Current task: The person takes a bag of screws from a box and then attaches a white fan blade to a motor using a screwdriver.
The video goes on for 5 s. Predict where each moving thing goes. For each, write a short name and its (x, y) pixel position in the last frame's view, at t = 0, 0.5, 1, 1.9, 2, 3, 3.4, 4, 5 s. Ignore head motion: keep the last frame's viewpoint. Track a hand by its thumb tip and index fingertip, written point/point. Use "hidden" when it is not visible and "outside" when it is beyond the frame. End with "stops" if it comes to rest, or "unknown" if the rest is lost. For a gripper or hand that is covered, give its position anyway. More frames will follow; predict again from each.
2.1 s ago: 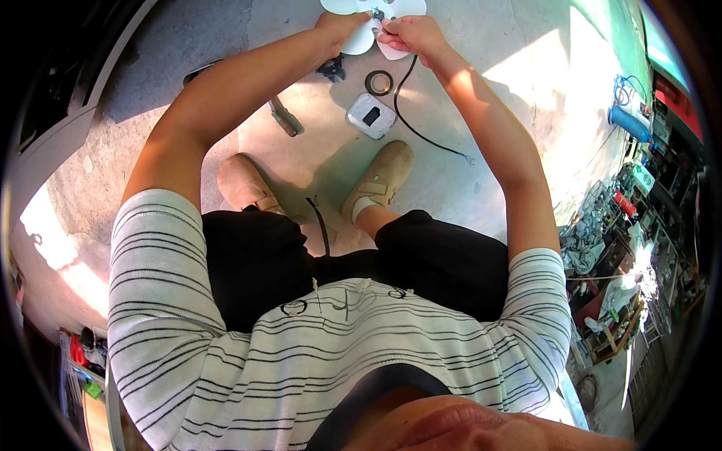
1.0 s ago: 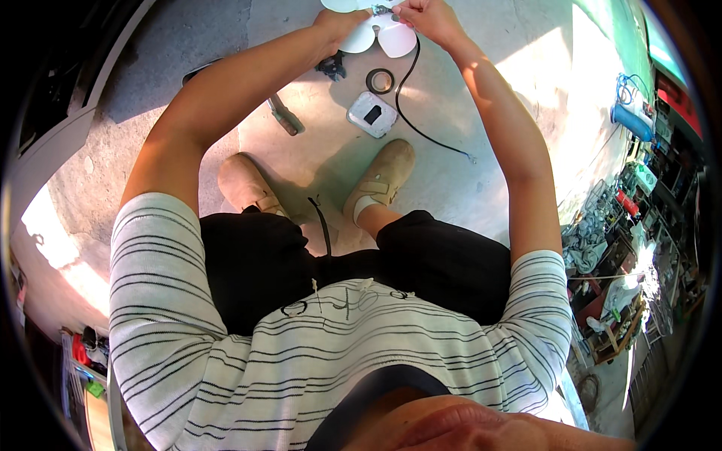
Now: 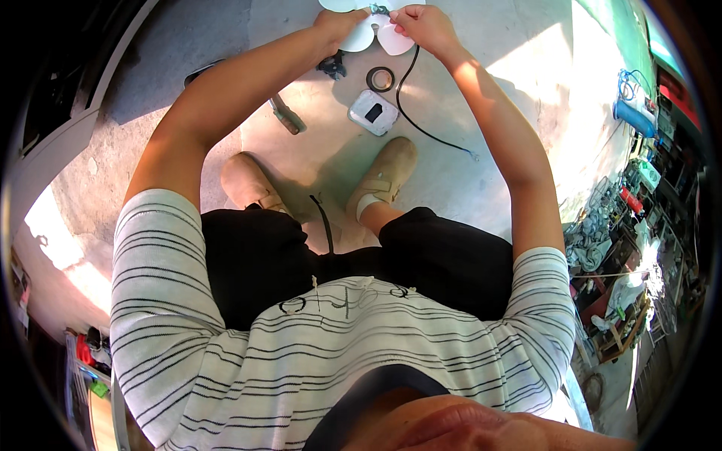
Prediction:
right hand: (393, 16)/(397, 21) (393, 14)/(398, 22) (390, 18)/(393, 28) (373, 17)/(370, 27) (383, 19)/(383, 29) (393, 18)/(402, 19) (376, 18)/(377, 31) (393, 14)/(397, 22) (396, 12)/(401, 10)

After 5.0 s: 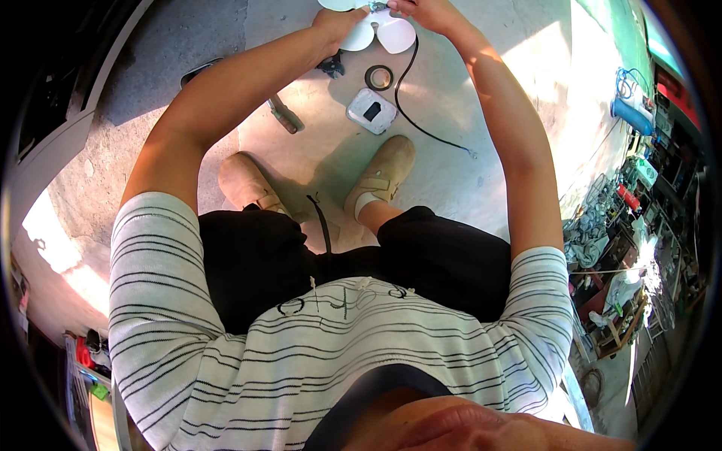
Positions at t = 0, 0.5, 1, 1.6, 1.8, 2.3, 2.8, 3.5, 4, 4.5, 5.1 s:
right hand: (392, 8)/(397, 6) (388, 7)/(393, 6) (388, 5)/(394, 9) (394, 14)/(402, 16) (377, 15)/(386, 23) (391, 10)/(395, 16) (390, 4)/(398, 8) (388, 6)/(391, 4) (382, 1)/(388, 2) (380, 0)/(391, 2) (384, 1)/(395, 9)

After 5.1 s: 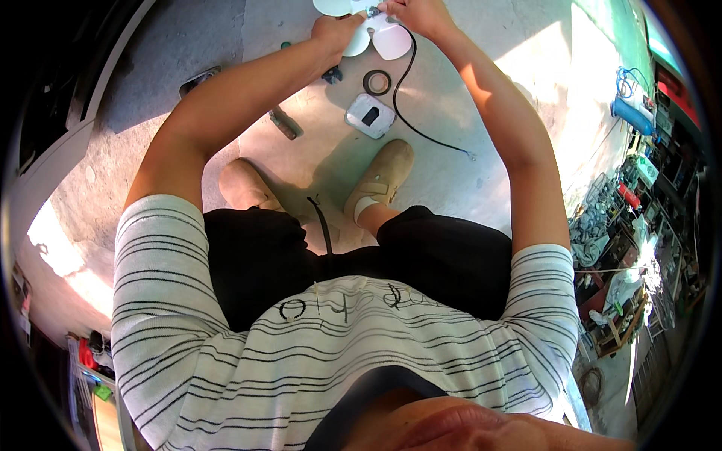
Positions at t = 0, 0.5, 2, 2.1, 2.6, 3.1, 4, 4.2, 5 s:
white fan blade with motor and cord: (371, 15) (366, 13) (382, 20) (381, 24) (378, 42) (365, 35) (415, 55) (444, 32) (458, 34)
small metal wrench: (379, 9) (379, 11) hidden hidden hidden hidden hidden hidden (436, 61)
left hand: (364, 16)/(356, 18) (363, 13)/(351, 17) outside/(378, 13) outside/(374, 13) (324, 29)/(351, 23) (326, 33)/(338, 19) (370, 13)/(384, 37) (351, 30)/(368, 44) (328, 74)/(338, 79)
right hand: (385, 5)/(396, 13) (390, 8)/(396, 13) (429, 47)/(405, 40) (447, 48)/(422, 38) (438, 48)/(434, 11) (451, 61)/(434, 43) (438, 58)/(412, 43) (454, 43)/(433, 35) (465, 41)/(454, 42)

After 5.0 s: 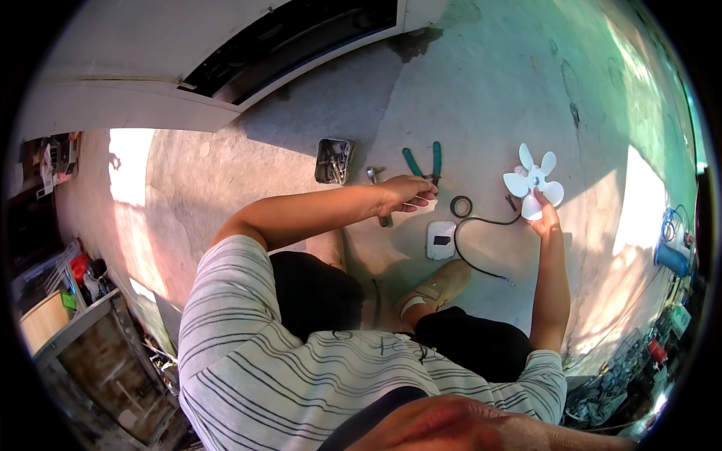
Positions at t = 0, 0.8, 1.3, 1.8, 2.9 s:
metal tray of sockets and hardware: (334, 161) (334, 161) (339, 161) (436, 175) (469, 190)
left hand: (431, 185)/(436, 193) (348, 118)/(348, 107) (326, 151)/(335, 133) (426, 164)/(436, 142) (434, 157)/(437, 152)
right hand: (537, 188)/(529, 188) (507, 180)/(511, 162) (486, 194)/(485, 183) (475, 193)/(476, 180) (484, 170)/(477, 162)

